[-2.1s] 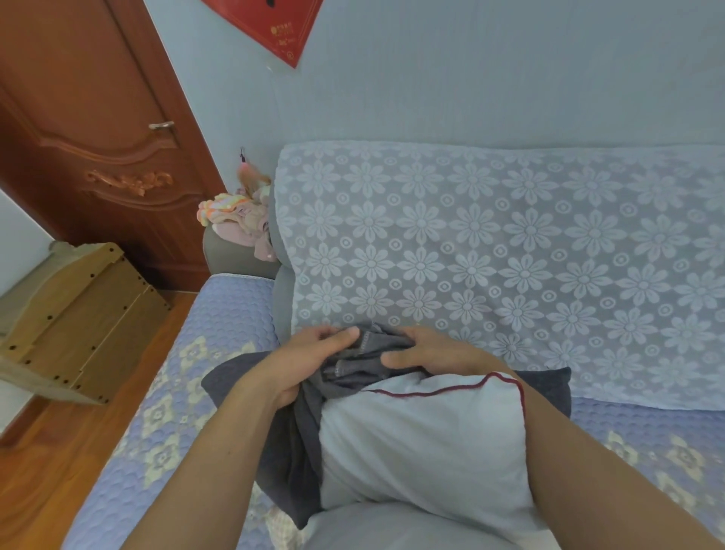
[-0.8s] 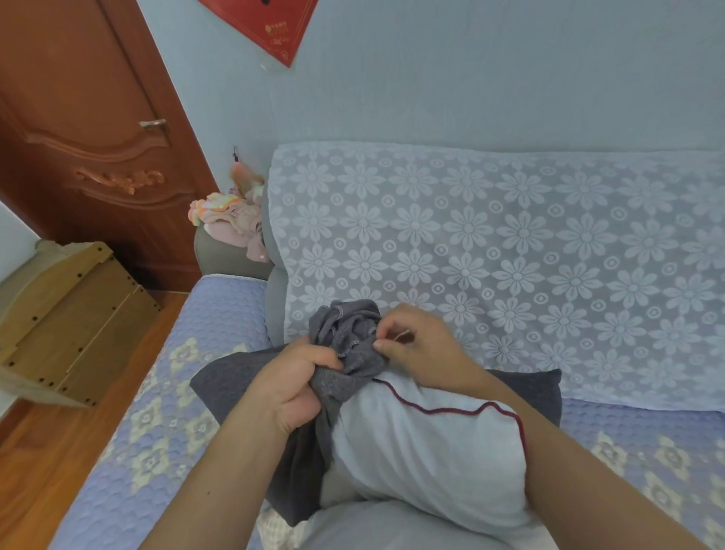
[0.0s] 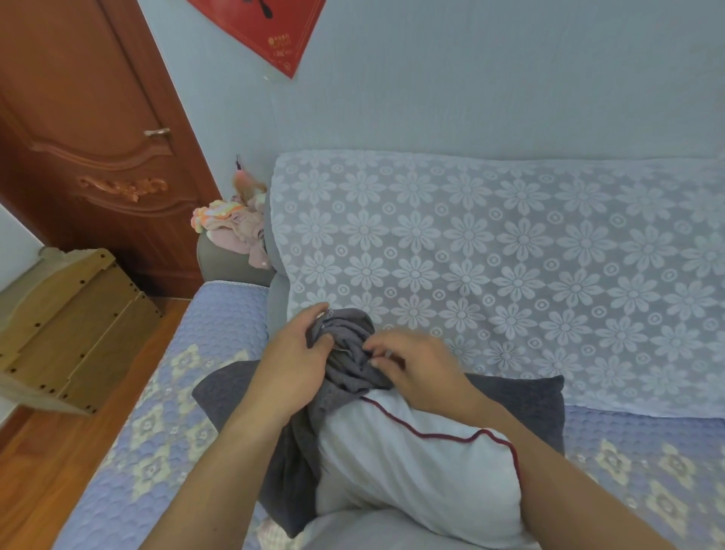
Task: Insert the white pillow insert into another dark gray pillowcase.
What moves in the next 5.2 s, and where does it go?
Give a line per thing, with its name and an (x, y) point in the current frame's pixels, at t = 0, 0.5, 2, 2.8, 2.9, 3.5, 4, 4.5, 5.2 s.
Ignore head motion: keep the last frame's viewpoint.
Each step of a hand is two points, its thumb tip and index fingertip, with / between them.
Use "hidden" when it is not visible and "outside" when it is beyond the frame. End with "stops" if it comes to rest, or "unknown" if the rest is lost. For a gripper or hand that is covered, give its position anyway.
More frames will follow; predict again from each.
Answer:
dark gray pillowcase: (299, 440) (308, 438) (320, 431) (312, 424) (318, 420) (293, 395) (277, 388) (277, 392) (330, 440)
white pillow insert with red piping: (417, 465) (421, 460) (422, 457) (426, 452) (432, 448) (442, 463) (463, 444) (435, 442) (435, 450)
left hand: (331, 328)/(326, 291) (315, 338)/(334, 328) (372, 349)/(371, 321) (367, 326)/(363, 318) (383, 320)/(379, 295) (428, 355)/(432, 308) (387, 328)/(402, 339) (408, 328)/(426, 331) (368, 361)/(410, 335)
right hand: (375, 358)/(363, 347) (380, 350)/(374, 355) (378, 343)/(382, 344) (394, 350)/(399, 336) (397, 341)/(398, 322) (416, 351)/(410, 351) (499, 391)/(484, 357) (433, 335)/(422, 327) (418, 349)/(415, 358)

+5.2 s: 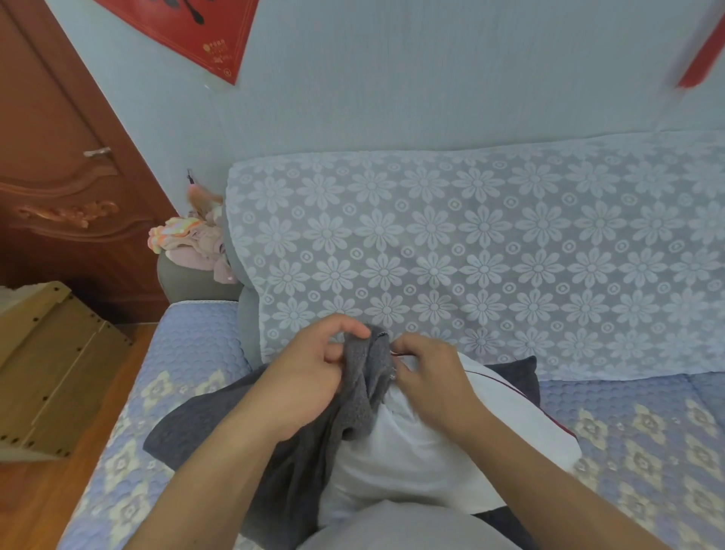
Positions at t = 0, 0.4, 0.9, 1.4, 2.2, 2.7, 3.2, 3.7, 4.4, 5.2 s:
dark gray pillowcase: (300, 459) (264, 430) (304, 472) (267, 432) (274, 443) (313, 445) (326, 455) (313, 465) (354, 419) (379, 306)
white pillow insert with red piping: (408, 454) (420, 453) (416, 464) (444, 480) (445, 476) (438, 453) (443, 448) (425, 455) (485, 387) (541, 287)
left hand: (333, 372)/(372, 340) (371, 386)/(372, 395) (365, 393)/(371, 403) (424, 433)/(420, 404) (397, 420)/(403, 410) (378, 360)/(395, 342) (400, 364)/(412, 351) (392, 356)/(409, 354) (424, 273)/(436, 265) (432, 87)/(462, 60)
right hand: (383, 352)/(381, 361) (392, 366)/(394, 377) (391, 392)/(381, 393) (438, 372)/(413, 378) (428, 411)/(445, 422) (444, 359)/(468, 385) (400, 365)/(408, 333) (408, 356)/(407, 334) (467, 297)/(440, 261) (551, 143)/(553, 162)

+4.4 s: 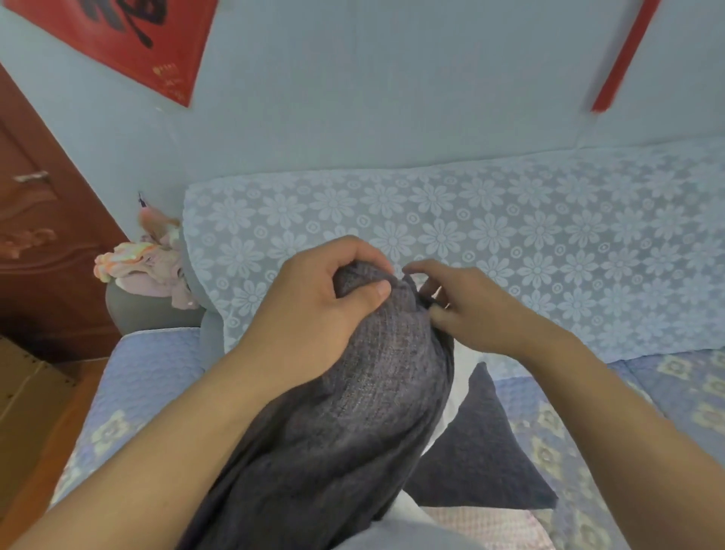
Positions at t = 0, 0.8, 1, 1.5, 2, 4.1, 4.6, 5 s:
dark gray pillowcase: (334, 431) (351, 318) (396, 307) (364, 355) (313, 399) (289, 419) (301, 443) (203, 367)
white pillow insert with red piping: (453, 386) (494, 290) (485, 298) (467, 315) (364, 310) (332, 397) (363, 393) (372, 407)
left hand: (391, 284)/(401, 277) (388, 122)/(413, 104) (370, 167)/(388, 157) (394, 238)/(383, 219) (298, 271)/(299, 244) (270, 271)/(286, 267) (299, 289)/(317, 291) (324, 301)/(291, 251)
right hand: (431, 304)/(404, 272) (492, 163)/(495, 179) (521, 157)/(520, 178) (447, 207)/(442, 219) (384, 285)/(377, 252) (328, 334)/(326, 323) (356, 287)/(364, 272) (345, 250)/(326, 250)

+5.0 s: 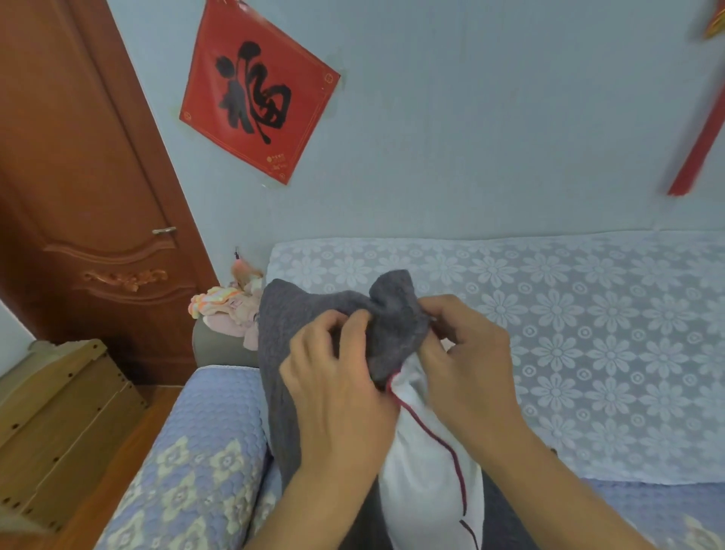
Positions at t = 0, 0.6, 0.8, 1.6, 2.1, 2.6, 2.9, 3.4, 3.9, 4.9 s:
dark gray pillowcase: (289, 403) (394, 437) (410, 373) (471, 303) (350, 423) (334, 419) (347, 410) (395, 469) (439, 452) (454, 469)
white pillow insert with red piping: (425, 465) (450, 402) (469, 451) (409, 408) (335, 490) (326, 477) (363, 463) (400, 398) (459, 409) (452, 422)
left hand: (388, 360)/(366, 315) (396, 315)/(402, 285) (413, 454)/(427, 425) (442, 287)/(443, 281) (471, 471)/(478, 459) (469, 482)/(459, 487) (319, 502)/(325, 464) (328, 368)/(314, 356) (351, 365)/(358, 360) (415, 461)/(414, 462)
right hand: (412, 319)/(397, 318) (497, 272)/(495, 261) (517, 339)/(511, 326) (556, 342)/(541, 335) (490, 436)/(492, 426) (477, 416)/(465, 412) (503, 403)/(482, 390) (510, 300)/(499, 306) (506, 460)/(521, 475) (538, 469)/(521, 461)

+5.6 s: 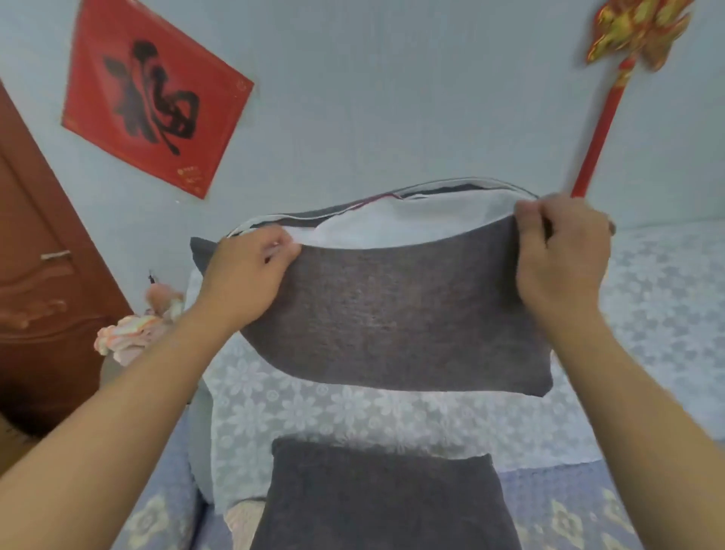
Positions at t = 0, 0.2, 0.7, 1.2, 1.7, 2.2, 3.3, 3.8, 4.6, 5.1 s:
dark gray pillowcase: (397, 318) (388, 374) (396, 510) (398, 503) (400, 524) (365, 459) (355, 435) (337, 443) (341, 444) (369, 498)
white pillow insert with red piping: (402, 221) (376, 299) (422, 440) (399, 460) (364, 469) (383, 404) (351, 480) (323, 487) (352, 494) (371, 451)
left hand: (290, 244)/(290, 257) (308, 311)/(299, 325) (405, 459)/(392, 427) (410, 425)/(393, 398) (262, 425)/(270, 422) (268, 362)/(273, 360) (457, 503)/(476, 468) (411, 488)/(427, 457) (461, 508)/(487, 465) (336, 497)/(338, 424)
right hand: (506, 220)/(508, 249) (485, 286)/(499, 311) (474, 418)/(501, 447) (494, 415)/(496, 390) (518, 406)/(510, 401) (518, 361)/(507, 356) (519, 431)/(502, 433) (515, 443)/(512, 451) (520, 502)/(508, 459) (533, 459)/(522, 447)

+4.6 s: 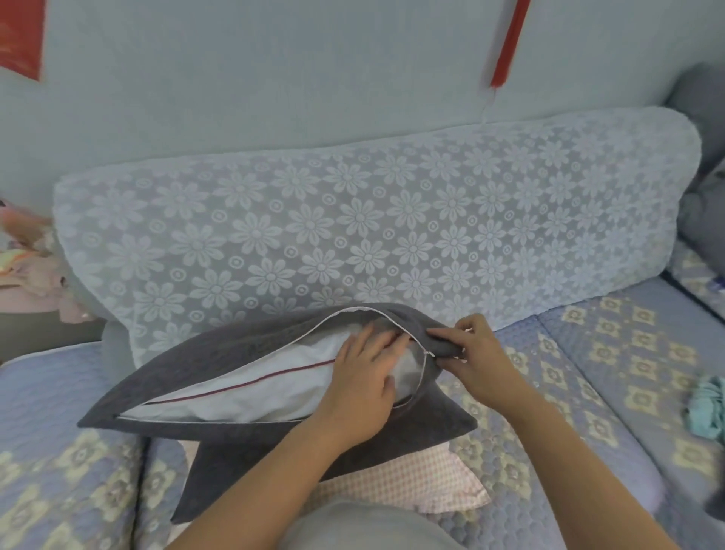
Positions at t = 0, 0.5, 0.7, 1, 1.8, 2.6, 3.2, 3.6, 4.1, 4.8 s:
dark gray pillowcase: (266, 342) (303, 385) (296, 386) (294, 390) (227, 333) (223, 335) (243, 328) (259, 318) (285, 320) (306, 341)
white pillow insert with red piping: (283, 383) (301, 345) (299, 341) (295, 343) (202, 399) (194, 402) (185, 389) (182, 369) (210, 359) (193, 371)
left hand: (386, 375)/(408, 336) (271, 391)/(265, 326) (221, 390)/(231, 347) (269, 408)/(248, 404) (355, 312)/(352, 313) (340, 316)/(334, 329) (318, 328)/(316, 336) (300, 333)/(299, 341) (326, 330)/(321, 343) (291, 345)/(290, 350)
right hand: (437, 361)/(427, 329) (449, 326)/(440, 318) (449, 325)/(438, 323) (442, 313)/(435, 319) (361, 307)/(356, 308) (377, 310)/(360, 307) (406, 287)/(392, 288) (433, 275)/(423, 275) (355, 355)/(346, 331) (350, 343)/(352, 343)

